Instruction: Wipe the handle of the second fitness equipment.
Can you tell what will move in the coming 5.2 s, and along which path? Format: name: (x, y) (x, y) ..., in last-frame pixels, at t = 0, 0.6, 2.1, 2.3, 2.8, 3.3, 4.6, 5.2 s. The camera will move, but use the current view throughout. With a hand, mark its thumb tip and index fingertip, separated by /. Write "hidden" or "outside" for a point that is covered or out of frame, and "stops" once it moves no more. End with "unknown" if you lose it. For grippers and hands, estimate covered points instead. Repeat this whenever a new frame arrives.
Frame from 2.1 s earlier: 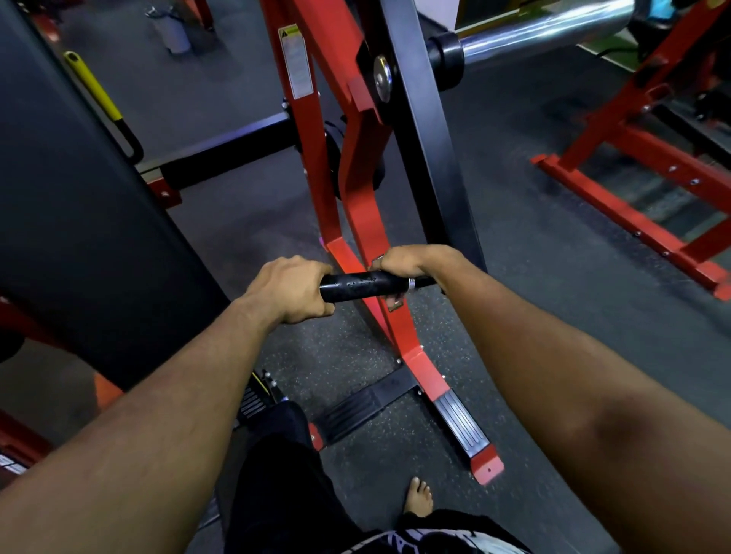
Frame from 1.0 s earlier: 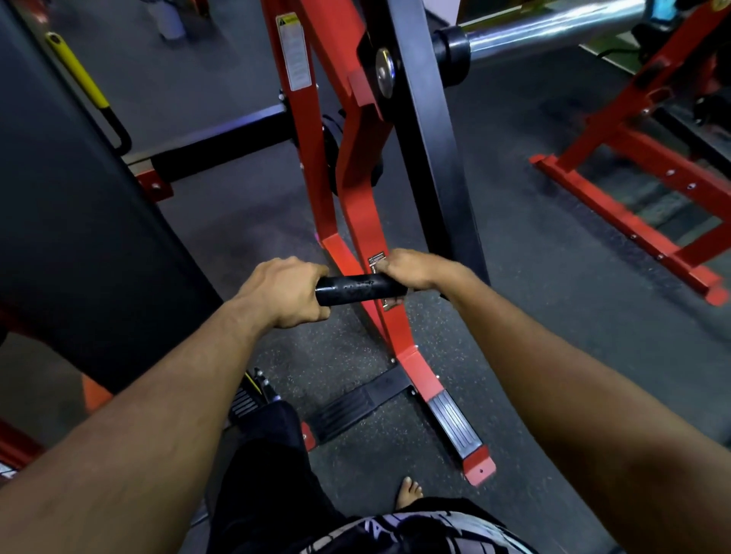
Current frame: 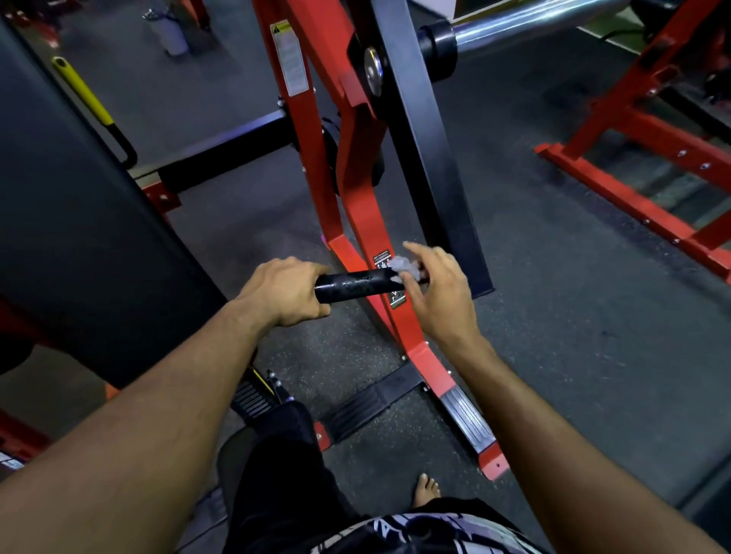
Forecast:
small crumpled white wipe: (404, 268) (377, 266) (352, 274) (371, 281) (358, 279) (351, 276) (372, 267) (348, 274)
right hand: (404, 271)/(404, 250) (383, 265)/(382, 266) (360, 297)/(348, 285) (381, 275)/(370, 266) (368, 274)/(355, 263) (365, 272)/(348, 268) (380, 271)/(379, 269) (355, 285)/(351, 270)

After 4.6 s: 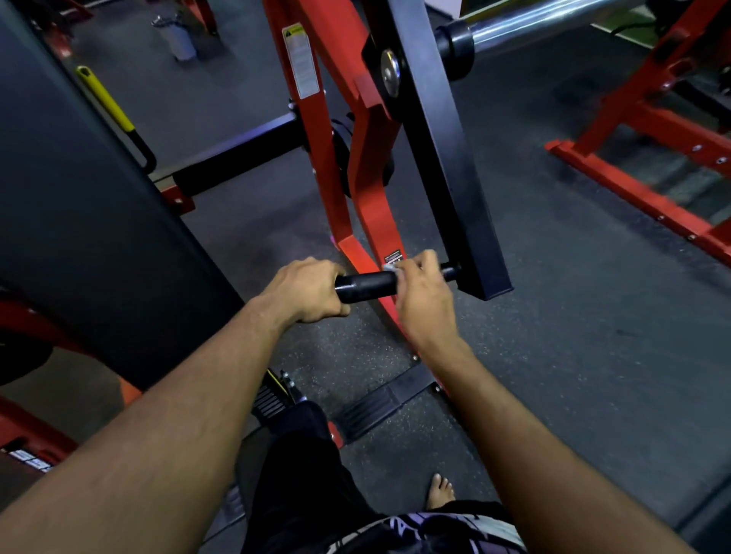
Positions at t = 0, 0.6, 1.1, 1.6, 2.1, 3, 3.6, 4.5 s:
small crumpled white wipe: (391, 267) (367, 275) (367, 276) (339, 279) (319, 287) (328, 286) (311, 283) (380, 286)
left hand: (346, 307)/(339, 294) (347, 307)/(338, 297) (327, 237)/(345, 243) (294, 240)/(309, 227) (294, 245)/(308, 235) (295, 244)/(313, 238) (289, 242)/(306, 233) (287, 242)/(296, 242)
right hand: (399, 271)/(397, 269) (375, 286)/(371, 271) (383, 283)/(370, 269) (342, 272)/(347, 277) (320, 292)/(320, 291) (340, 294)/(330, 283) (319, 294)/(311, 289) (395, 291)/(386, 279)

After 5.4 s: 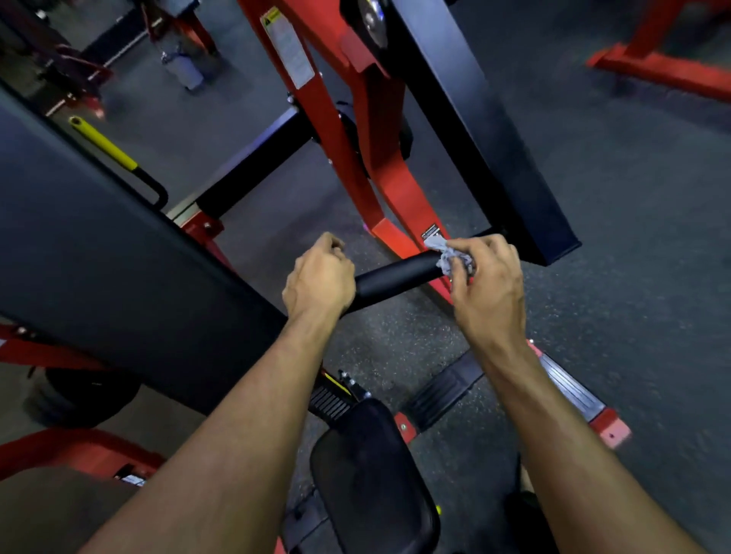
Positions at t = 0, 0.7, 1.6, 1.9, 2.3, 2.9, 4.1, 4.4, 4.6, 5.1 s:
small crumpled white wipe: (450, 256) (362, 305) (431, 267) (357, 313) (417, 269) hidden hidden hidden hidden hidden
left hand: (330, 247)/(341, 247) (339, 228)/(352, 227) (339, 224)/(354, 229) (337, 222)/(356, 228) (330, 226)/(356, 225) (325, 219)/(362, 220) (412, 289)/(382, 277) (413, 288)/(378, 279) (414, 288)/(378, 282) (410, 288)/(372, 285)
right hand: (456, 258)/(450, 244) (353, 308)/(351, 291) (429, 272)/(426, 261) (349, 313)/(344, 299) (428, 279)/(422, 260) (364, 305)/(351, 293) (405, 244)/(441, 260) (410, 245)/(445, 252) (420, 257)/(426, 253) (416, 230)/(411, 240)

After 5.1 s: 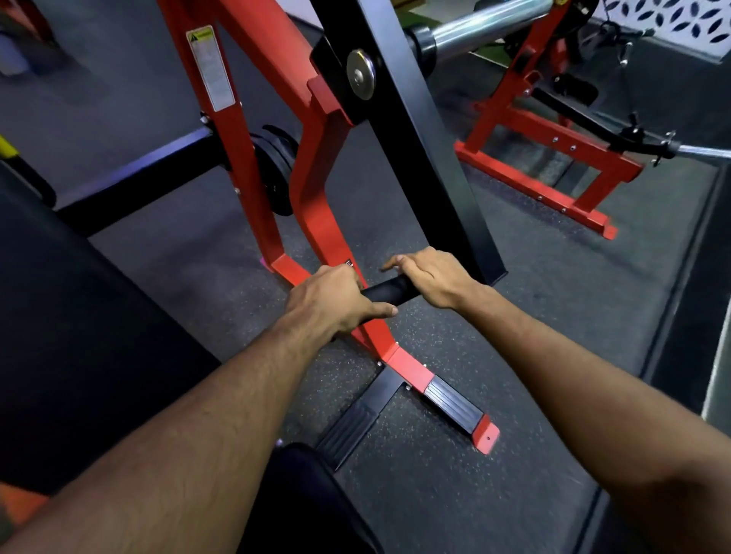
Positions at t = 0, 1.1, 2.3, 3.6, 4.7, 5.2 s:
small crumpled white wipe: hidden (415, 302) (431, 286) (418, 298) stops
left hand: (396, 307)/(351, 307) (404, 282)/(401, 254) (399, 276)/(386, 282) (352, 282)/(374, 265) (353, 284)/(371, 270) (352, 279)/(370, 270)
right hand: (400, 255)/(380, 266) (407, 303)/(415, 289) (430, 295)/(436, 290) (416, 301)/(421, 300) (415, 298)/(427, 296) (400, 294)/(418, 289)

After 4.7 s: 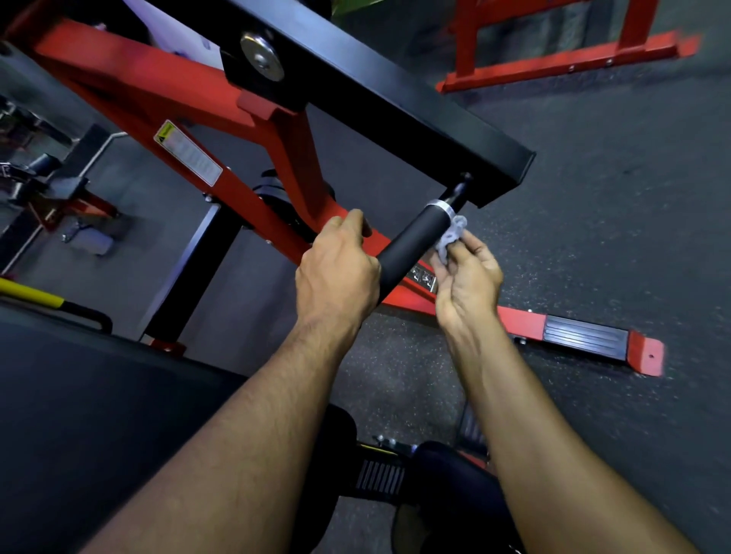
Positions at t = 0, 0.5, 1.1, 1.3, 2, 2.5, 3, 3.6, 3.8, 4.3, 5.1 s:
small crumpled white wipe: (451, 235) (446, 238) (416, 271) (430, 246) (428, 263) (436, 250) (443, 234) (438, 239) (397, 285) (427, 206) hidden
left hand: (352, 259)/(368, 236) (350, 255)/(366, 237) (353, 252)/(367, 235) (353, 253)/(365, 236) (357, 254)/(369, 227) (358, 261)/(370, 229) (353, 257)/(369, 239) (356, 257)/(368, 243) (356, 257)/(364, 238) (320, 255)/(327, 220) (306, 311)/(292, 288)
right hand: (441, 241)/(452, 232) (425, 246)/(438, 230) (409, 272)/(412, 256) (426, 244)/(426, 224) (416, 266)/(418, 252) (430, 251)/(429, 247) (438, 231)/(446, 234) (429, 236)/(438, 242) (384, 284)/(393, 293) (446, 214)/(432, 209) (368, 252)/(366, 259)

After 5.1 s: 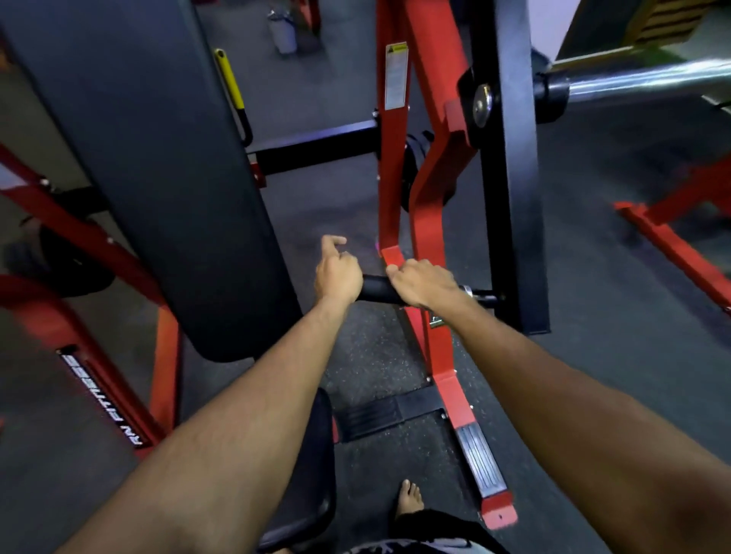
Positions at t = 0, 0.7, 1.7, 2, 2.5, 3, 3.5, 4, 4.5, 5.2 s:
small crumpled white wipe: hidden hidden hidden hidden hidden hidden hidden (454, 314) (454, 310) (426, 317)
left hand: (342, 263)/(349, 244) (343, 263)/(345, 243) (339, 263)/(343, 266) (320, 280)/(320, 266) (330, 252)/(337, 244) (378, 257)/(379, 259) (371, 270)/(368, 280) (416, 277)/(413, 264) (415, 277)/(418, 265) (414, 274)/(422, 262)
right hand: (403, 273)/(400, 273) (379, 295)/(362, 276) (345, 258)/(352, 279) (331, 281)/(355, 308) (380, 290)/(374, 274) (447, 276)/(449, 289) (432, 276)/(443, 288) (465, 307)/(459, 302) (455, 305)/(459, 306) (432, 315)/(434, 318)

